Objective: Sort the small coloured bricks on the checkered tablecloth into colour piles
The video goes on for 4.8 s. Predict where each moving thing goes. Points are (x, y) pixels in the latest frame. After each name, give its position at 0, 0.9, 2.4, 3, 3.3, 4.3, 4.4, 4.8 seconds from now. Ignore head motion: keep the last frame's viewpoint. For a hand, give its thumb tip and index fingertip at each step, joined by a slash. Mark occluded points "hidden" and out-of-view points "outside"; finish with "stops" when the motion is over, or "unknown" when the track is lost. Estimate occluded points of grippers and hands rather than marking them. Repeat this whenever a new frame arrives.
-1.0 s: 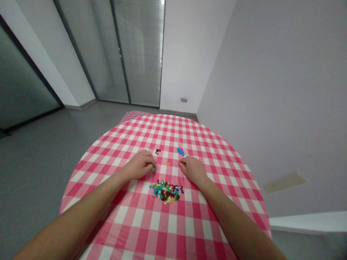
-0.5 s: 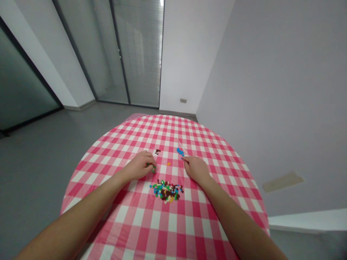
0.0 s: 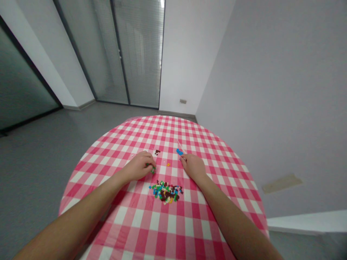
small blue brick: (150, 188) (150, 188) (155, 168) (155, 167) (154, 167) (165, 171) (168, 171) (182, 160)
left hand: (150, 165)/(156, 169) (150, 166)/(155, 169) (153, 167)/(156, 172) (152, 167)/(155, 168) (152, 167)/(156, 168) (163, 173)/(165, 175) (163, 171)/(164, 174) (159, 168)/(161, 171)
right hand: (181, 157)/(181, 159) (184, 158)/(182, 157) (181, 158)/(179, 157) (181, 159)/(179, 158) (182, 159)/(180, 158) (166, 174)/(165, 174) (170, 171)/(168, 171) (185, 161)/(182, 161)

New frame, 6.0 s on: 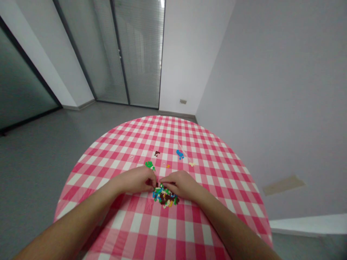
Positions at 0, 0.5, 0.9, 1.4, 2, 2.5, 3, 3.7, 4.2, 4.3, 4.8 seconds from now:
left hand: (149, 187)/(154, 193) (147, 193)/(152, 199) (150, 191)/(154, 197) (144, 167)/(145, 170) (144, 171)/(145, 172) (142, 173)/(145, 175) (141, 175)/(144, 177) (141, 179)/(143, 183) (145, 176)/(143, 178) (144, 177)/(143, 178) (143, 178)/(144, 181)
right hand: (165, 185)/(160, 188) (167, 189)/(164, 193) (166, 187)/(164, 193) (166, 187)/(166, 191) (166, 179)/(163, 179) (165, 177)/(162, 178) (167, 177)/(162, 179) (168, 176)/(167, 179) stops

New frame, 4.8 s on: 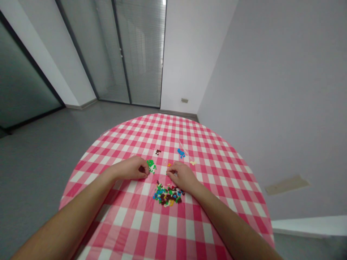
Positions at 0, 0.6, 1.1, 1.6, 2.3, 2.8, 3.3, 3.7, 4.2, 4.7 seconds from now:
small green brick: (167, 173) (167, 173) (162, 174) (157, 172) hidden hidden hidden hidden hidden hidden
small cream brick: hidden hidden hidden hidden hidden hidden hidden hidden (162, 183) (164, 173)
left hand: (144, 176)/(145, 179) (145, 174)/(147, 177) (143, 175)/(142, 179) (152, 171)/(152, 172) (156, 172)/(160, 174) (160, 173)/(161, 176) (155, 169)/(156, 172) (148, 169)/(144, 172) (148, 170)/(145, 172) (163, 172)/(164, 175)
right hand: (169, 172)/(167, 175) (170, 174)/(167, 175) (167, 179)/(162, 178) (165, 176)/(159, 173) (167, 185)/(162, 186) (166, 177)/(164, 180) (161, 179)/(160, 175) (159, 188)/(157, 189) (163, 182)/(162, 186) (166, 174)/(169, 175)

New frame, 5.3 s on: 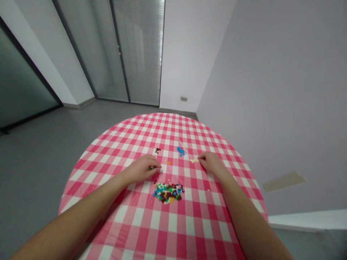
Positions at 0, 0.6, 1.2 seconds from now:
left hand: (160, 168)/(161, 172) (158, 183)/(162, 188) (158, 185)/(159, 190)
right hand: (202, 160)/(198, 164) (187, 172)/(182, 175) (183, 198)/(177, 198)

